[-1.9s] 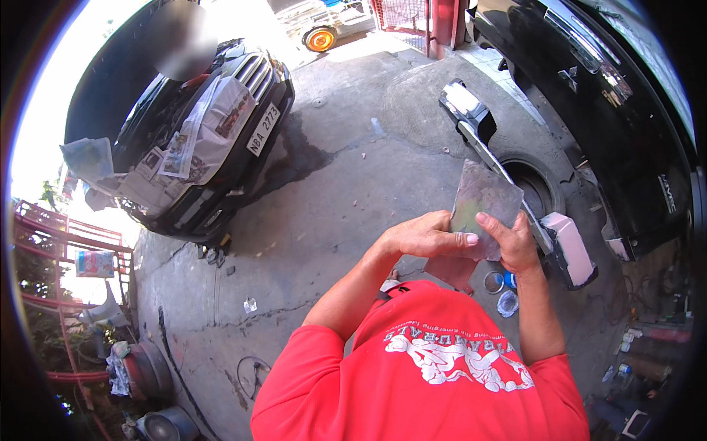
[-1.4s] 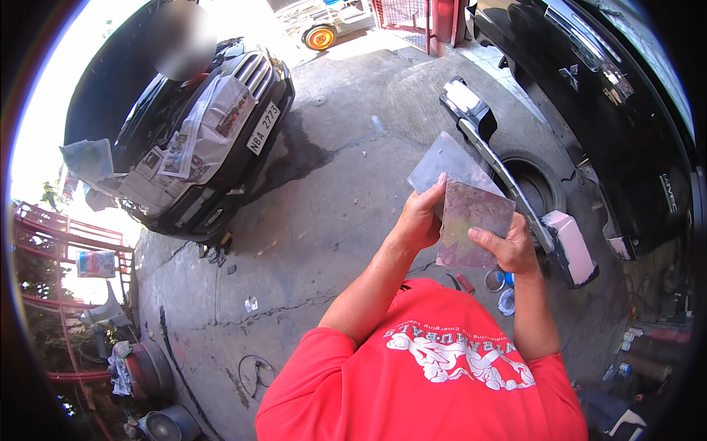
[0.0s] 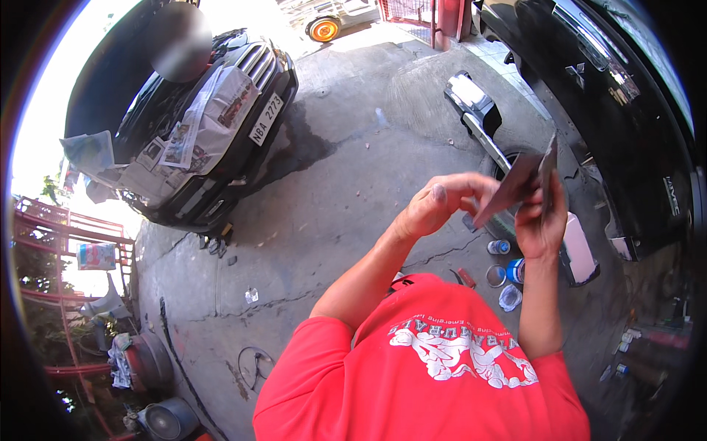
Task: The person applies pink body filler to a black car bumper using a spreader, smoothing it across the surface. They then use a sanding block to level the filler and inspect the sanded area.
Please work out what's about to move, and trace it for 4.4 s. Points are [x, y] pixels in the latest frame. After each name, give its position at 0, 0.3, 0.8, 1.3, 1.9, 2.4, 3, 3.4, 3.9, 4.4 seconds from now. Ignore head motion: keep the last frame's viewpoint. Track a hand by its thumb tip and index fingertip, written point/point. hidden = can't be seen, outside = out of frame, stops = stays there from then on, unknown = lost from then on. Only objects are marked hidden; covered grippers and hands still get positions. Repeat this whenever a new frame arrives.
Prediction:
filler-stained metal spreader: [548, 176] [532, 189] [531, 197] [514, 204] [540, 196] [537, 212] [499, 233] [508, 229] [521, 209] [523, 209]
smooth metal spreader: [508, 190] [477, 146] [486, 191] [467, 241] [501, 174] [510, 186] [475, 278] [482, 180] stops
left hand: [467, 207]/[499, 199] [474, 159]/[479, 130] [501, 213]/[511, 188] [458, 191]/[512, 216] [478, 182]/[500, 183] [513, 205]/[516, 173] [498, 274]/[504, 252] [452, 172]/[488, 179] [491, 205]/[478, 156] [488, 213]/[491, 207]
right hand: [553, 180]/[535, 166] [542, 190]/[537, 180] [532, 203]/[535, 189] [525, 209]/[516, 184] [550, 199]/[536, 186] [543, 219]/[548, 198] [496, 245]/[493, 233] [510, 237]/[505, 222] [524, 213]/[527, 201] [519, 218]/[529, 204]

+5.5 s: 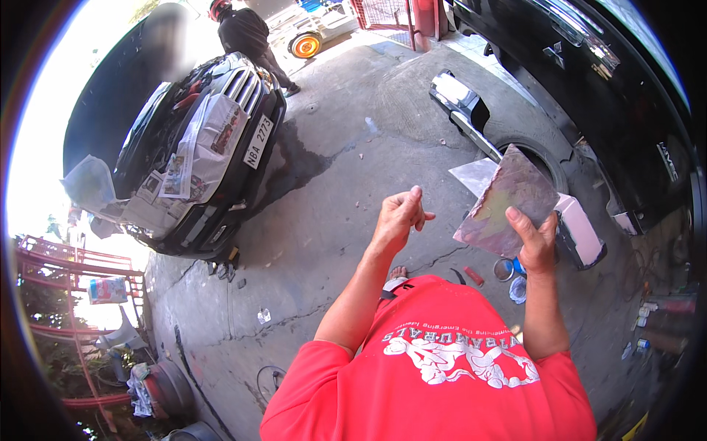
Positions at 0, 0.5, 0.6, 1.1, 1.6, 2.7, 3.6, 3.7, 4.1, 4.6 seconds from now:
filler-stained metal spreader: [508, 203] [479, 233] [471, 236] [488, 206] [500, 206] [474, 248] [508, 182] [499, 182] [497, 188] [463, 229]
smooth metal spreader: [476, 176] [445, 198] [444, 185] [428, 176] [444, 197] [436, 207] [506, 215] [499, 207] [491, 190] [461, 168]
left hand: [416, 185]/[415, 212] [414, 188]/[457, 188] [422, 181]/[449, 183] [427, 198]/[411, 150] [459, 227]/[460, 218] [424, 217]/[441, 204] [497, 223]/[493, 224] [488, 216]/[487, 215] [486, 203]/[481, 201] [465, 172]/[453, 177]
right hand: [513, 211]/[509, 196] [480, 241]/[472, 217] [471, 246]/[463, 225] [490, 209]/[489, 196] [491, 221]/[497, 200] [478, 235]/[467, 229] [534, 171]/[500, 147] [524, 171]/[488, 155] [515, 168]/[486, 159] [466, 209]/[462, 187]

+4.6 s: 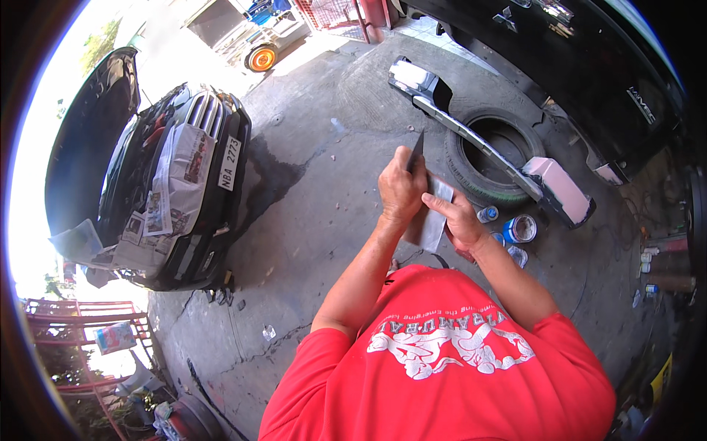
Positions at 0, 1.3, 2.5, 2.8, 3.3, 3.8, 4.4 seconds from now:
filler-stained metal spreader: [431, 214] [460, 161] [437, 197] [442, 192] [441, 157] [446, 160] [425, 219]
smooth metal spreader: [416, 153] [466, 191] [420, 162] [428, 177] [441, 178] [448, 166] [408, 152]
left hand: [421, 157]/[411, 163] [459, 198]/[454, 198] [430, 176]/[423, 179] [431, 187]/[424, 189] [445, 187]/[439, 180] [449, 181]/[444, 179] [413, 157]/[406, 159]
right hand: [429, 193]/[423, 172] [491, 136]/[449, 133] [437, 163]/[430, 149] [445, 156]/[421, 158] [458, 140]/[439, 131] [471, 144]/[435, 139] [426, 193]/[422, 167]

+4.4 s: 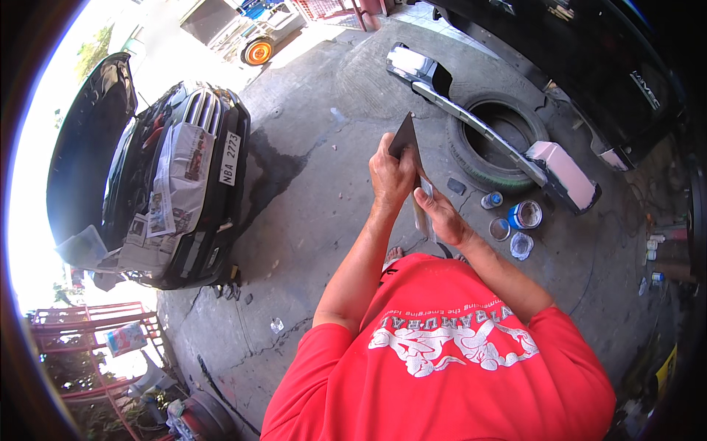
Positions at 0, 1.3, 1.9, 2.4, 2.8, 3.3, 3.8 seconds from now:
filler-stained metal spreader: [424, 209] [460, 159] [455, 156] [437, 171] [445, 195] [410, 210] [422, 205]
smooth metal spreader: [404, 141] [469, 193] [462, 182] [419, 156] [429, 162] [404, 136] [355, 145]
left hand: [409, 145]/[402, 148] [459, 202]/[456, 197] [455, 184]/[450, 184] [428, 167]/[422, 163] [432, 174]/[425, 173] [406, 141]/[403, 138] [342, 131]/[366, 129]
right hand: [424, 183]/[419, 156] [492, 141]/[448, 135] [472, 139]/[443, 135] [446, 147]/[443, 133] [438, 154]/[423, 146] [429, 178]/[413, 171] [433, 185]/[419, 184]

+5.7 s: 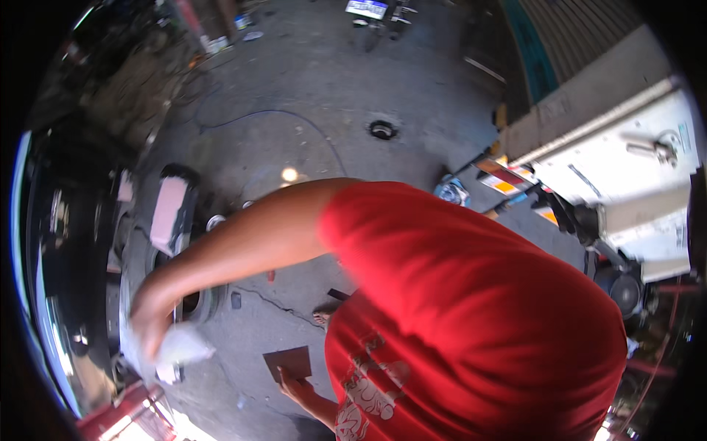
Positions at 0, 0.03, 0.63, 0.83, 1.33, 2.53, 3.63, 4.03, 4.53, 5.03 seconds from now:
filler-stained metal spreader: [180, 346] [157, 380] [255, 345] [294, 341] [278, 348] [286, 239] [332, 289] [325, 290] [313, 278] [315, 237]
smooth metal spreader: [288, 364] [283, 358] [271, 361] [290, 375] [258, 371] [253, 214] [282, 286] [285, 280] [279, 276] hidden
left hand: [280, 371]/[285, 366] [275, 361]/[280, 355] [258, 364]/[261, 356] [278, 384]/[280, 372] [242, 394]/[239, 368] [401, 296]/[388, 258] [310, 286]/[295, 273] [321, 290]/[310, 274] [282, 315]/[276, 292] [307, 291]/[295, 271]
right hand: [195, 319]/[197, 311] [178, 332]/[178, 321] [246, 352]/[249, 342] [288, 343]/[293, 339] [280, 352]/[288, 340] [281, 225]/[268, 248] [327, 297]/[327, 281] [335, 296]/[334, 283] [320, 288]/[315, 274] [280, 230]/[280, 250]

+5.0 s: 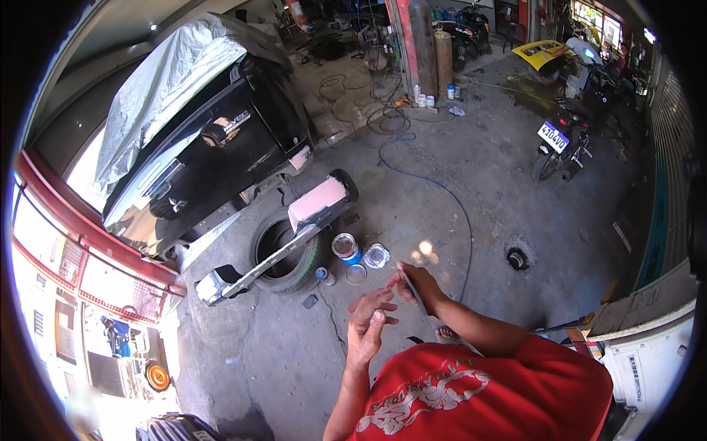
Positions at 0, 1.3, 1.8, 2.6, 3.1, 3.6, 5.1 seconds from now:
filler-stained metal spreader: [414, 291] [413, 335] [408, 327] [423, 314] [422, 316] [420, 325] [403, 268]
smooth metal spreader: hidden [392, 341] [398, 324] [407, 297] [405, 298] [398, 314] [336, 297]
left hand: [385, 312]/[387, 297] [372, 315]/[367, 305] [372, 319]/[372, 308] [385, 324]/[380, 307] [385, 325]/[378, 307] [381, 326]/[373, 303] [333, 305]/[334, 302]
right hand: [397, 269]/[387, 282] [379, 310]/[376, 313] [380, 314]/[372, 314] [386, 304]/[386, 308] [386, 307]/[388, 314] [383, 318]/[377, 328] [413, 265]/[402, 259]

